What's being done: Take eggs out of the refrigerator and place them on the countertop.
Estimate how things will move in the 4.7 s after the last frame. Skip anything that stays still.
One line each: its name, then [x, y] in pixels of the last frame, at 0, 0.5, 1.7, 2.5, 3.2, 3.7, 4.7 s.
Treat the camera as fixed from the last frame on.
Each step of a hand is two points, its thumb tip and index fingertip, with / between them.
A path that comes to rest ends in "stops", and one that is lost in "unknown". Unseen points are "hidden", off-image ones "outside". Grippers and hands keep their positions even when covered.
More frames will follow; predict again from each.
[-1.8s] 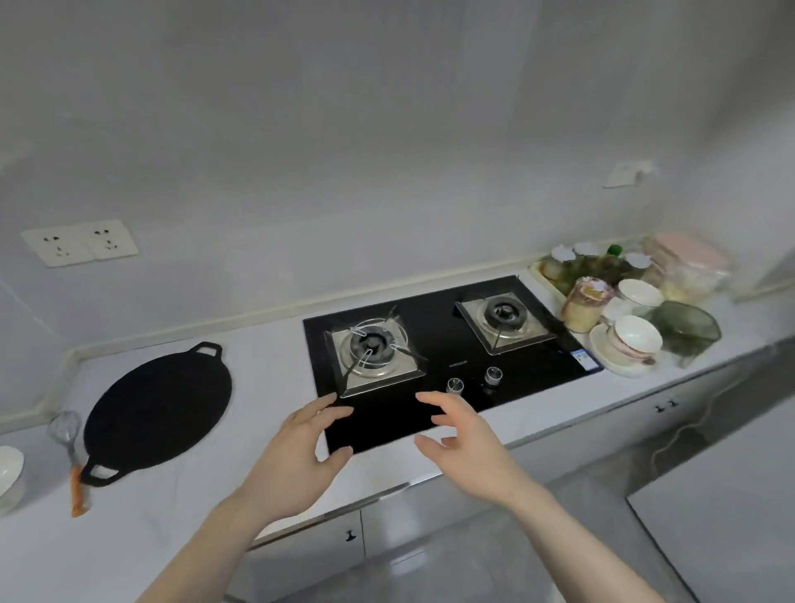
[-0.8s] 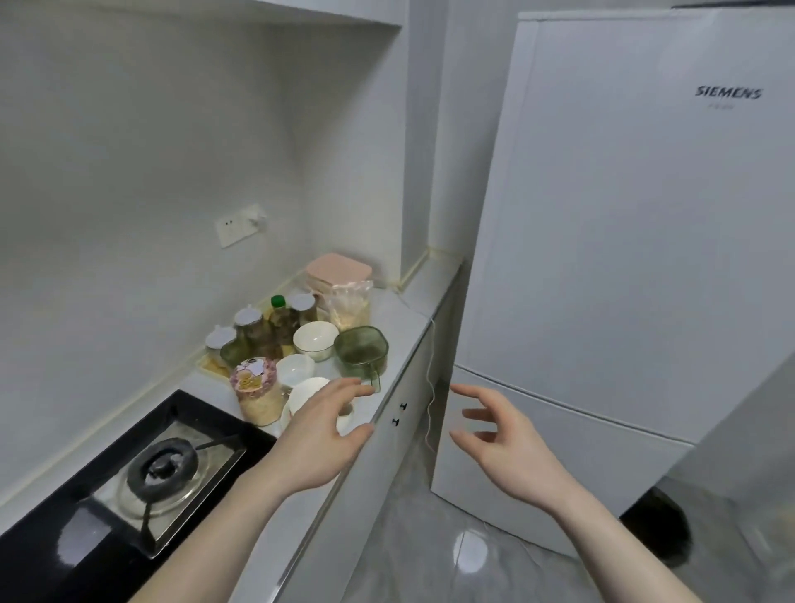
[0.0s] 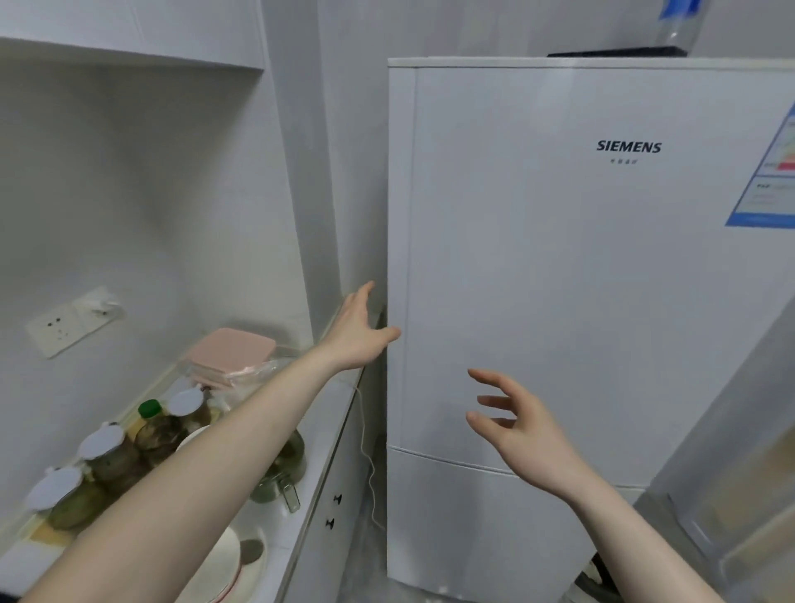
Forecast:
white upper refrigerator door: [565, 274] [565, 276] [628, 330] outside stops
brown egg: hidden hidden hidden [627, 393] [627, 393] [673, 394] hidden
pale cream egg: hidden hidden hidden [651, 417] [651, 417] [651, 417] [700, 422]
left hand: [398, 327]/[368, 281] [413, 294]/[398, 282] [409, 442]/[431, 467] [425, 450]/[451, 464] [582, 396]/[599, 398] [665, 388]/[683, 379] [685, 408]/[660, 404]
right hand: [471, 411]/[470, 371] [493, 374]/[490, 340] [370, 602]/[366, 547] [437, 562]/[447, 507] [639, 530]/[632, 501] [692, 449]/[683, 413] [686, 437]/[697, 431]

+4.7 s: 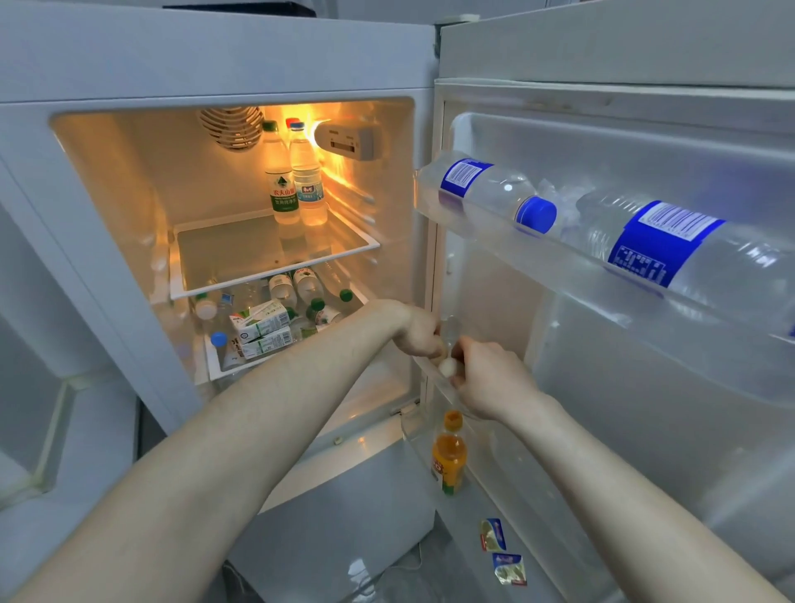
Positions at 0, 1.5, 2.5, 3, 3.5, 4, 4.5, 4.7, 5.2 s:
brown egg: hidden [373, 353] outside hidden hidden hidden hidden hidden hidden
pale cream egg: [450, 367] hidden outside hidden hidden hidden hidden hidden hidden
left hand: [441, 348]/[426, 351] [378, 350]/[380, 337] outside unknown
right hand: [449, 374]/[454, 364] [450, 370]/[443, 360] outside unknown

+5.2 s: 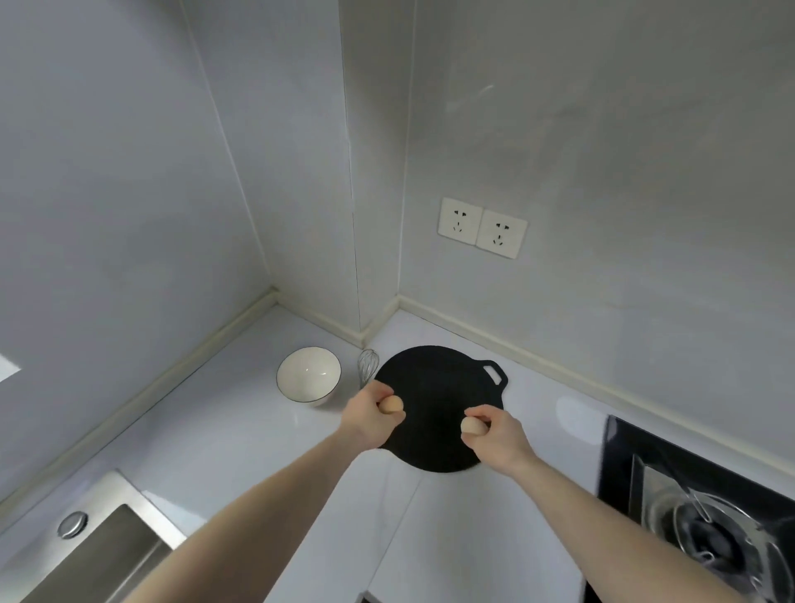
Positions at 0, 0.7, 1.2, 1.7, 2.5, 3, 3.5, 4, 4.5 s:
brown egg: [391, 405] [351, 441] [313, 432] [319, 416] [323, 417] [324, 416] [324, 416] [324, 416] hidden
pale cream egg: [473, 426] [419, 463] [339, 416] [343, 403] [343, 405] [343, 405] [343, 405] [343, 405] hidden
left hand: [402, 414]/[394, 396] [365, 442]/[352, 434] [319, 428]/[307, 423] [324, 412]/[305, 411] [328, 428]/[313, 419] [315, 456]/[298, 430] [312, 474]/[312, 445] [520, 574]/[533, 534] outside
right hand: [464, 435]/[465, 413] [410, 471]/[412, 448] [331, 418]/[338, 400] [331, 404]/[342, 390] [355, 417]/[354, 397] [362, 443]/[362, 418] [389, 476]/[389, 442] outside unknown

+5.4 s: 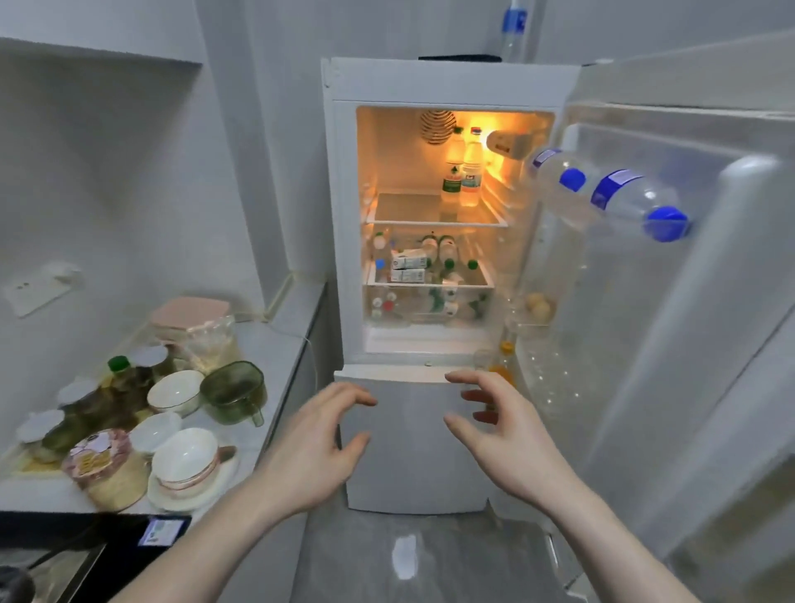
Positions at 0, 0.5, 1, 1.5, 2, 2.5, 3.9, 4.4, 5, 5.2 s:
tan egg: [534, 301] [534, 301] [542, 298] [526, 277] [468, 267] [450, 264] outside hidden hidden hidden
tan egg: [542, 310] [542, 310] [542, 310] [542, 310] hidden hidden [281, 506] outside hidden hidden
left hand: [367, 433]/[377, 406] [488, 308]/[495, 293] [537, 301]/[547, 292] [523, 286]/[530, 270] [469, 280]/[472, 260] [454, 276]/[454, 257] outside unknown
right hand: [448, 415]/[447, 379] [523, 325]/[528, 303] [525, 308]/[541, 280] [531, 298]/[541, 269] [537, 310]/[533, 301] [545, 304]/[538, 308] [281, 522]/[261, 503] unknown

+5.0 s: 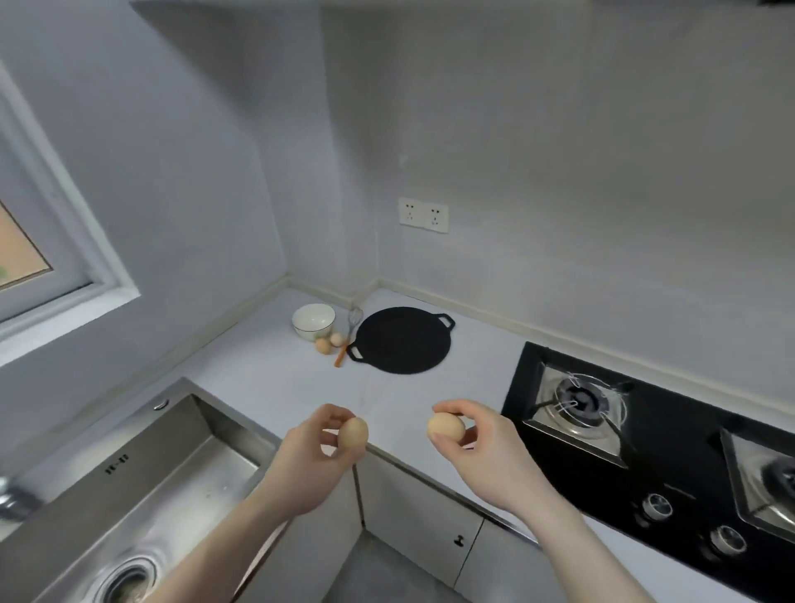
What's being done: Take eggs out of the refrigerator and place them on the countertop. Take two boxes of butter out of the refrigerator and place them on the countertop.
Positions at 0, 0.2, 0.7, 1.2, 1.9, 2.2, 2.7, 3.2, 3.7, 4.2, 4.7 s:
tan egg: [353, 435] [321, 419] [291, 392] [290, 364] [298, 353] [304, 345] [310, 345] stops
tan egg: [446, 428] [412, 396] [361, 375] [338, 361] [323, 355] stops
left hand: [363, 440]/[355, 422] [332, 413]/[321, 409] [299, 396]/[288, 391] [291, 359]/[287, 367] [299, 349]/[294, 359] [306, 344]/[301, 350] [310, 342]/[306, 347] [304, 347]/[296, 349] [301, 362]/[299, 354] [304, 360]/[309, 347] [442, 376]/[454, 356]
right hand: [435, 432]/[434, 410] [403, 400]/[400, 381] [353, 377]/[352, 365] [332, 360]/[332, 352] [323, 349]/[316, 344] [323, 354]/[317, 346] [325, 350]/[320, 342] [327, 349]/[324, 343] [330, 352]/[328, 344] [351, 350]/[351, 335] [492, 407]/[500, 379]

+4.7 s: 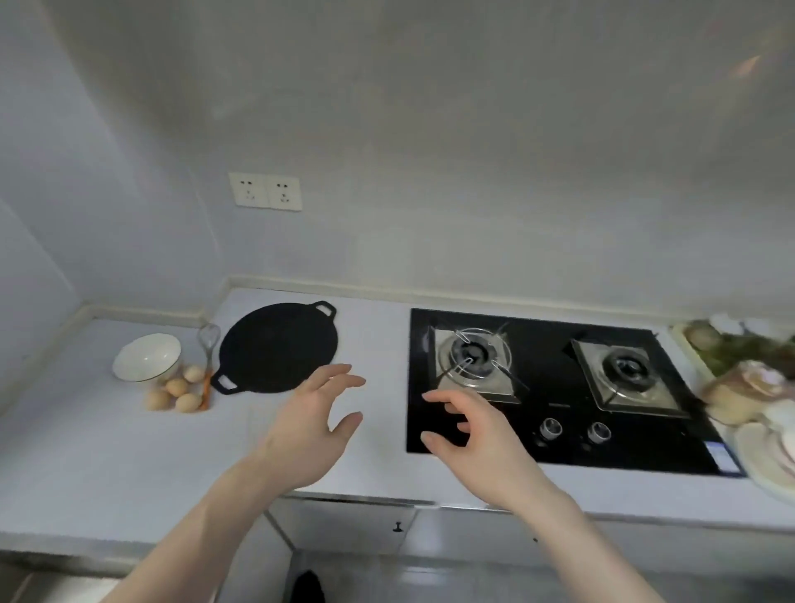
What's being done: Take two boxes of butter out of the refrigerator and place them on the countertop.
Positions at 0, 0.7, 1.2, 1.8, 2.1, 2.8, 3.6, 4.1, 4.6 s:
left hand: [356, 412]/[363, 381] outside outside outside outside outside outside outside outside
right hand: [425, 433]/[424, 395] outside outside outside outside outside outside outside outside

